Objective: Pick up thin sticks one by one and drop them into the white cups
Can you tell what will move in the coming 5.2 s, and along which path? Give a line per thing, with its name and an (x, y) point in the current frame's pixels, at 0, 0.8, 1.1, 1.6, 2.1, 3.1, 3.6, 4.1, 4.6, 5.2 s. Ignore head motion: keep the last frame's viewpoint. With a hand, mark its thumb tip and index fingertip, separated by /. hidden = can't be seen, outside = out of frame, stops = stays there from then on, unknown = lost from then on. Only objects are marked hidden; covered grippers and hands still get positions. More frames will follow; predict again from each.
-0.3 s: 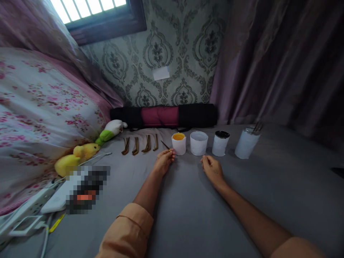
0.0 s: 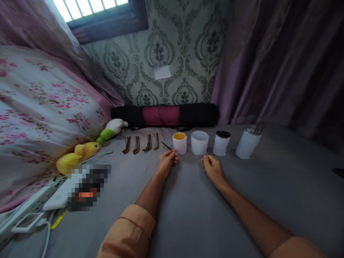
thin gold metal stick: (169, 148) (167, 140) (179, 140) (194, 144) (199, 152) (205, 153) (207, 152) (207, 153) stops
left hand: (175, 153)/(177, 151) (178, 155)/(180, 152) (184, 159)/(188, 155) (188, 164)/(193, 161) (189, 167)/(194, 163) (189, 170)/(195, 166) (190, 169)/(194, 169) (190, 169)/(194, 170) (192, 168)/(195, 165) (194, 167)/(197, 164)

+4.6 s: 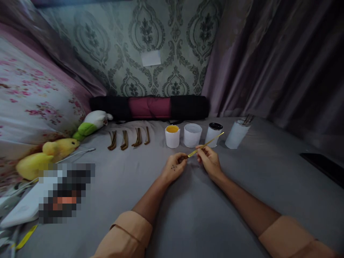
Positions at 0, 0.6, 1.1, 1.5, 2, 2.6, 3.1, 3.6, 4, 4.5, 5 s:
thin gold metal stick: (205, 145) (205, 145) (204, 147) (204, 148) (202, 149) (202, 151) (203, 150) (203, 150) (202, 151) (203, 153) (209, 153)
right hand: (198, 149)/(196, 148) (198, 149)/(196, 149) (199, 151)/(196, 150) (199, 151)/(197, 150) (202, 148)/(200, 148) (214, 142)/(209, 143) (225, 140)/(218, 141) (223, 139)/(219, 140) (223, 141)/(220, 143) (224, 142)/(223, 143) (233, 141)/(231, 143)

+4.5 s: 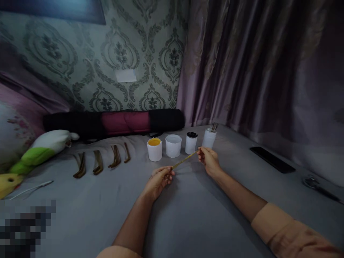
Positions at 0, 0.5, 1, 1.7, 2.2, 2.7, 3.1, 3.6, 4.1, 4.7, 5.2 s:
thin gold metal stick: (185, 160) (190, 159) (210, 147) (230, 130) (231, 117) (224, 118) (219, 119) (213, 124) (212, 127) stops
right hand: (200, 147)/(199, 149) (206, 146)/(205, 148) (229, 134)/(227, 136) (251, 115)/(249, 116) (254, 100)/(248, 102) unknown

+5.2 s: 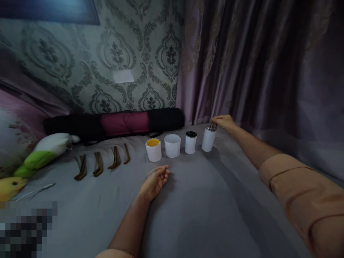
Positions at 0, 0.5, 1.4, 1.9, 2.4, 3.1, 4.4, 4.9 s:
right hand: (212, 120)/(211, 120) (213, 120)/(211, 119) (215, 118)/(213, 118) (222, 115)/(220, 115) (227, 110)/(224, 112) (219, 122)/(216, 127) (182, 152)/(180, 159) (183, 153)/(181, 159)

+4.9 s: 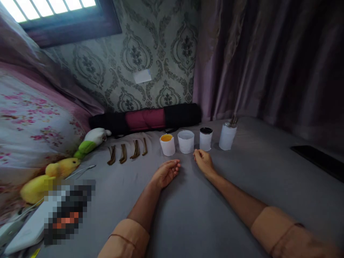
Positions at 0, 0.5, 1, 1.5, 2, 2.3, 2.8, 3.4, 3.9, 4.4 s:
left hand: (178, 163)/(179, 161) (173, 162)/(173, 161) (155, 157)/(155, 157) (144, 152)/(146, 151) (144, 150)/(145, 150) (146, 150)/(146, 149) (146, 152)/(147, 151) stops

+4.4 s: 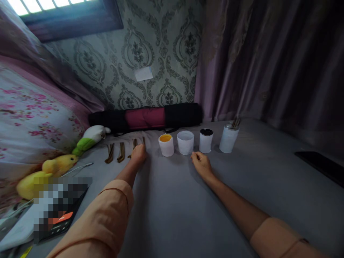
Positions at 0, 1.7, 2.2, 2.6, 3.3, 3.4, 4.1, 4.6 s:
thin gold metal stick: hidden hidden hidden hidden (151, 146) (151, 147) (156, 152) (153, 149)

